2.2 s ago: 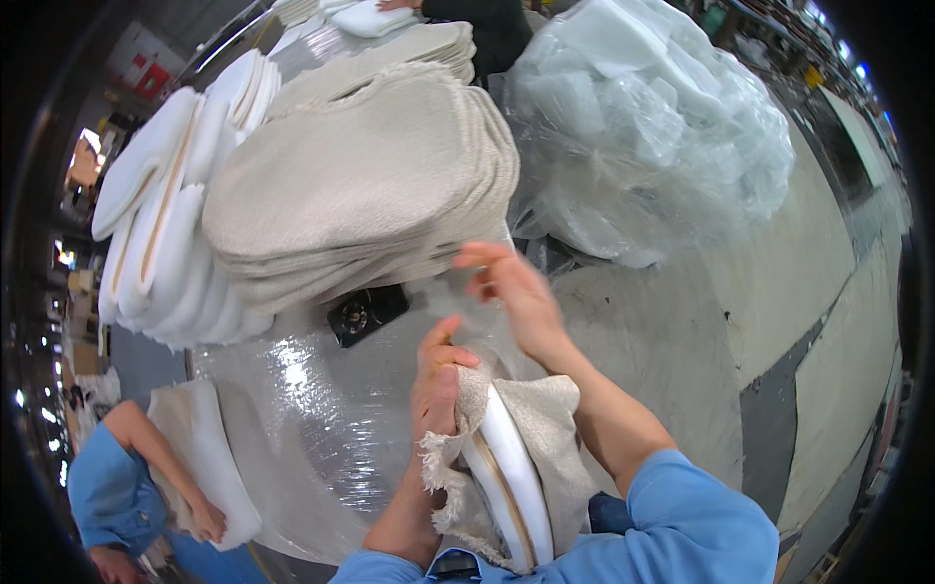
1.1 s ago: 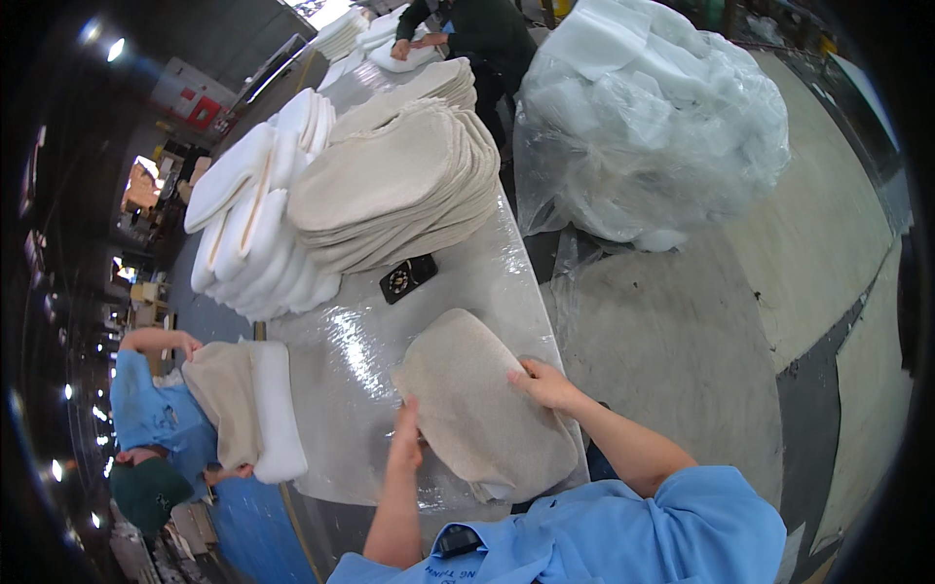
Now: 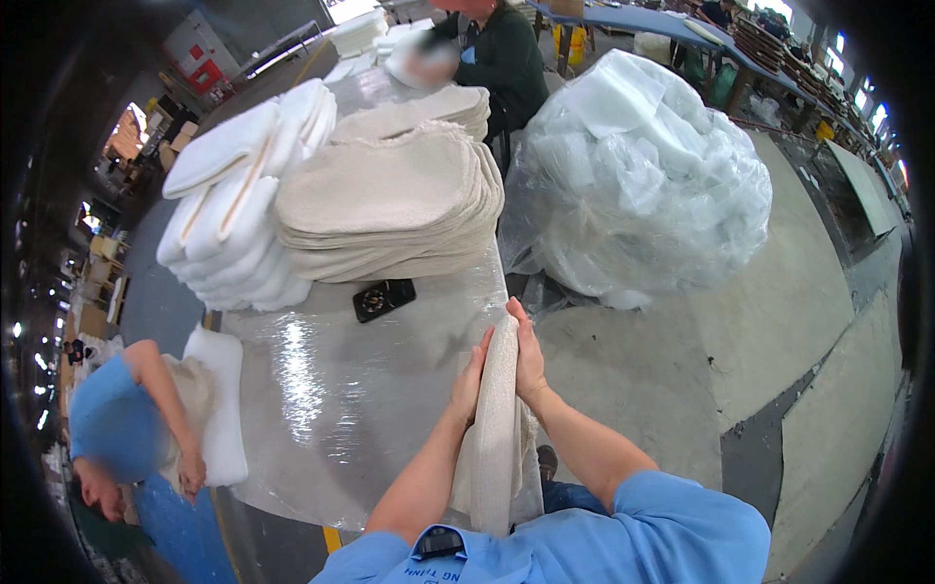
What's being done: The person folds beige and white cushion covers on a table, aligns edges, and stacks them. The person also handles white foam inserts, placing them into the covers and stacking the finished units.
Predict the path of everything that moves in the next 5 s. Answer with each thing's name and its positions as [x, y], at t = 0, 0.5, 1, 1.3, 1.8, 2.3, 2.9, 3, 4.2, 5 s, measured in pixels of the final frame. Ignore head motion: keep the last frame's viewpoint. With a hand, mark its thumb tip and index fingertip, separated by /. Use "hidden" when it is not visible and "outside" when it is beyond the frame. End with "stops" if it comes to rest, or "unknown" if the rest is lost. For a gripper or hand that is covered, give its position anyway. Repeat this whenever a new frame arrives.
beige-covered cushion with white foam insert: [497, 423] [498, 425] [487, 436] [469, 422] [466, 439] [468, 435] [394, 450] [391, 450] [501, 516] [504, 529]
left hand: [474, 341]/[494, 326] [494, 354]/[497, 337] [457, 440]/[483, 427] [430, 408]/[467, 395] [445, 488]/[460, 465] [450, 483]/[455, 460] [389, 495]/[371, 457] [371, 481]/[354, 441] [535, 448]/[548, 441] [531, 437]/[542, 424]
right hand: [527, 316]/[511, 299] [523, 336]/[515, 317] [496, 425]/[503, 392] [483, 378]/[475, 350] [487, 487]/[480, 456] [479, 469]/[478, 434] [454, 491]/[449, 463] [451, 500]/[454, 470] [518, 535]/[519, 530] [538, 504]/[542, 508]

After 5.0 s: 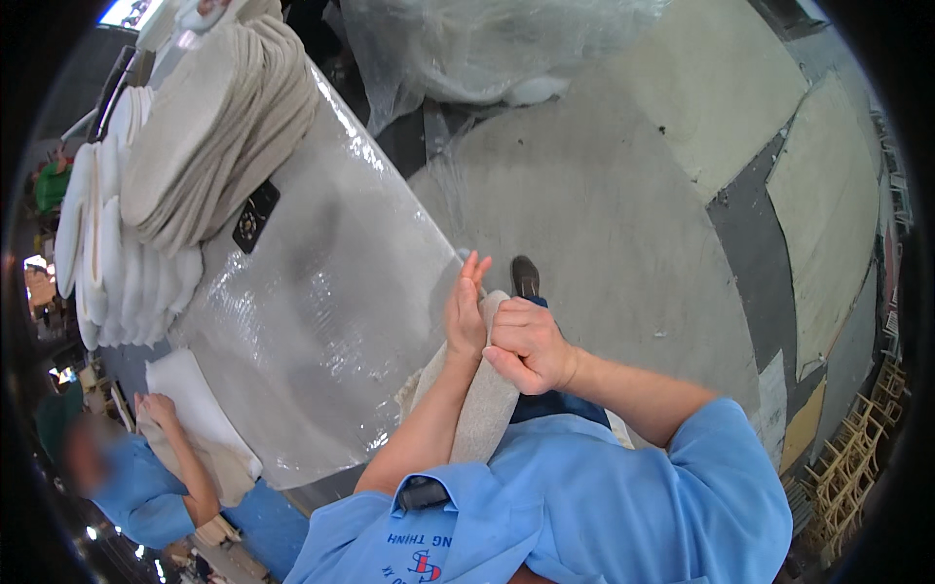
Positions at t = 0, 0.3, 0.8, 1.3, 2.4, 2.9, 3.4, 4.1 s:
beige-covered cushion with white foam insert: [479, 397] [477, 383] [479, 374] [478, 362] [484, 346] [463, 365] [468, 372] [477, 357]
left hand: [459, 273]/[472, 251] [475, 347]/[450, 294] [509, 414]/[472, 339] [497, 425]/[453, 342] [459, 237]/[466, 218] [475, 418]/[437, 362] [486, 412]/[449, 346] [495, 406]/[449, 333]
right hand: [492, 354]/[505, 355] [524, 304]/[486, 322] [506, 306]/[482, 335] [510, 266]/[476, 296] [519, 256]/[502, 236] [511, 322]/[464, 317] [472, 301]/[463, 323] [489, 285]/[465, 309]

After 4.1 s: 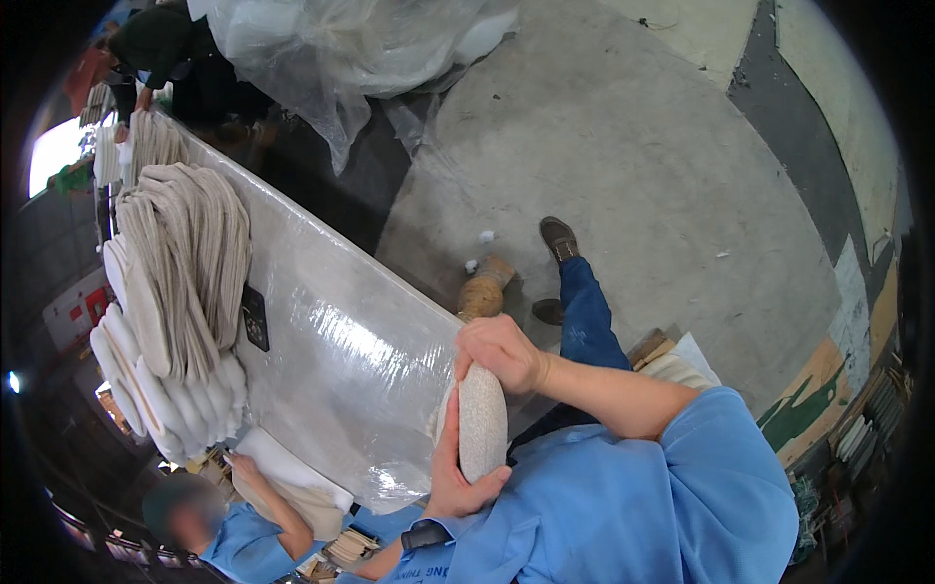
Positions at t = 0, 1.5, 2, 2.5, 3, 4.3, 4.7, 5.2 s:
beige-covered cushion with white foam insert: [481, 420] [464, 431] [394, 437] [399, 439] [425, 416] [419, 433] [410, 417] [408, 418]
left hand: [506, 472]/[454, 393] [431, 479]/[438, 464] [492, 487]/[448, 480] [438, 495]/[392, 457] [412, 458]/[400, 426] [306, 331]/[322, 326] [308, 342]/[323, 332] [301, 350]/[318, 341]
right hand: [471, 343]/[461, 367] [471, 382]/[438, 340] [299, 355]/[298, 284] [337, 350]/[328, 319] [365, 304]/[365, 311] [342, 377]/[339, 367] [317, 225]/[321, 261] [287, 308]/[297, 316]

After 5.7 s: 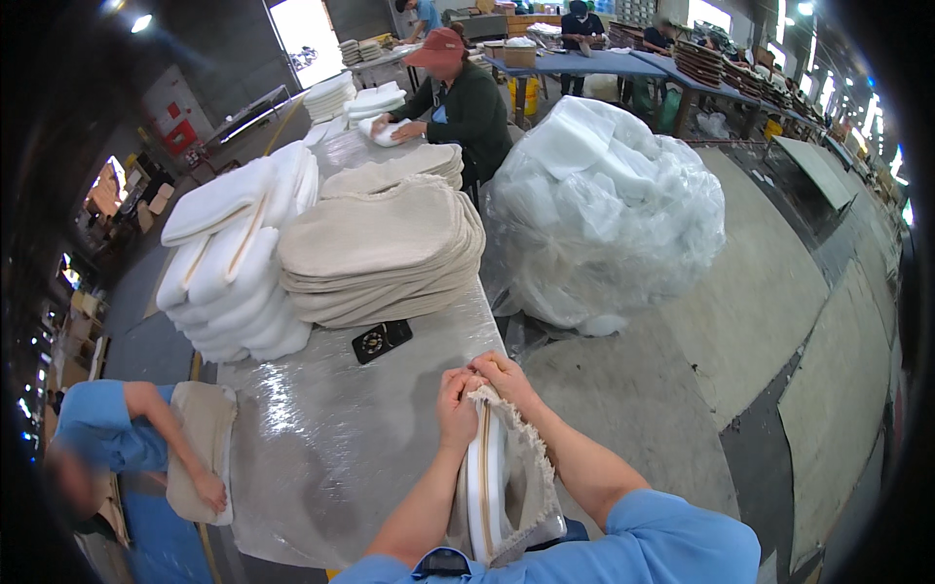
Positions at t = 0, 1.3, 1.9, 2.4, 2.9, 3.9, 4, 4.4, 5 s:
beige-covered cushion with white foam insert: [500, 474] [430, 463] [419, 467] [413, 479] [418, 462] [424, 456] [419, 454] [417, 448] [419, 459]
left hand: [473, 377]/[481, 379] [323, 507]/[343, 487] [305, 426]/[333, 415] [368, 444]/[331, 439] [343, 427]/[346, 424] [345, 413]/[343, 412] [337, 413]/[337, 414] [338, 399]/[335, 405] [298, 387]/[316, 382]
right hand: [475, 360]/[468, 366] [534, 378]/[521, 387] [525, 499]/[531, 474] [486, 540]/[492, 475] [458, 464]/[455, 442] [354, 398]/[345, 388] [353, 400]/[348, 391] [352, 399]/[338, 394] [354, 404]/[352, 404]

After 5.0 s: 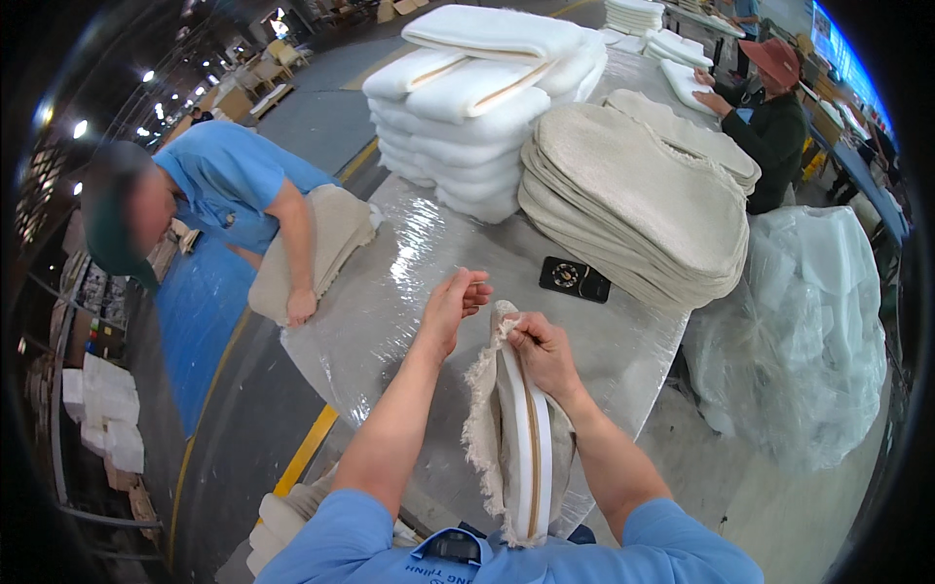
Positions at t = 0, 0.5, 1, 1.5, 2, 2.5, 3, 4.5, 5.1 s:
beige-covered cushion with white foam insert: [519, 431] [508, 438] [506, 429] [513, 421] [508, 410] [514, 407] [515, 407] [524, 412] [501, 417]
left hand: [463, 269]/[484, 276] [520, 302]/[532, 315] [490, 299]/[496, 299] [530, 334]/[509, 306] [546, 353]/[500, 297] [497, 273]/[508, 264] [516, 265]/[523, 254] [557, 273]/[561, 301] [518, 309]/[514, 321]
right hand: [508, 332]/[505, 330] [500, 358]/[493, 350] [488, 357]/[483, 351] [555, 243]/[523, 241] [507, 261]/[476, 251] [527, 236]/[497, 236] [538, 268]/[521, 245] [516, 342]/[512, 342] [481, 358]/[482, 355]

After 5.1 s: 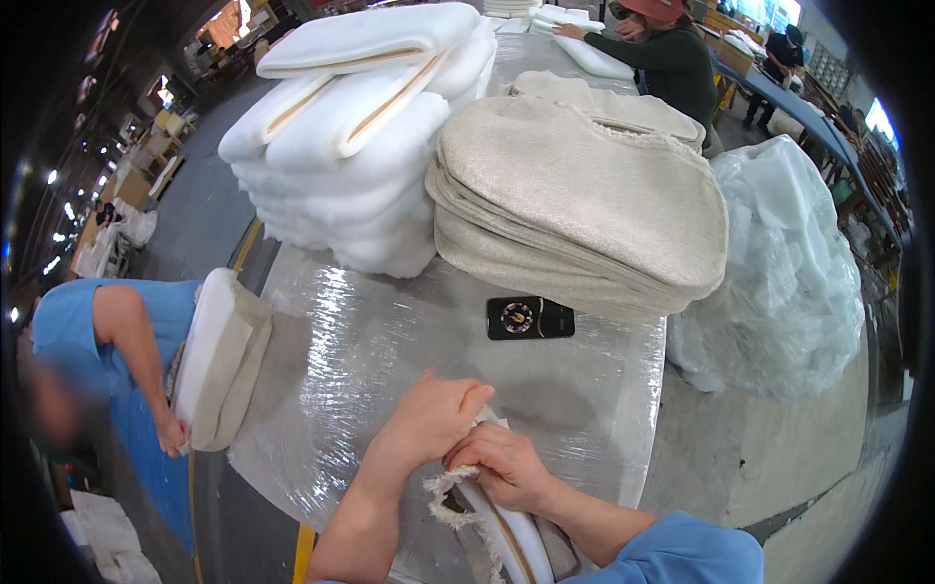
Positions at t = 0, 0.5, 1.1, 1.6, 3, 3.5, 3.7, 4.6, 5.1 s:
beige-covered cushion with white foam insert: [504, 526] [512, 516] [516, 510] [510, 524] [520, 517] [515, 506] [511, 508] [523, 503] [514, 504]
left hand: [480, 392]/[477, 399] [457, 399]/[473, 385] [421, 360]/[469, 368] [462, 402]/[470, 401] [494, 401]/[478, 376] [530, 424]/[475, 368] [542, 439]/[464, 371] [483, 461]/[464, 416] [464, 438]/[462, 433]
right hand: [457, 470]/[457, 467] [471, 447]/[468, 448] [468, 453]/[464, 450] [476, 471]/[471, 466] [511, 468]/[497, 464] [439, 330]/[405, 322] [454, 338]/[410, 320] [515, 427]/[479, 386] [484, 419]/[481, 410]

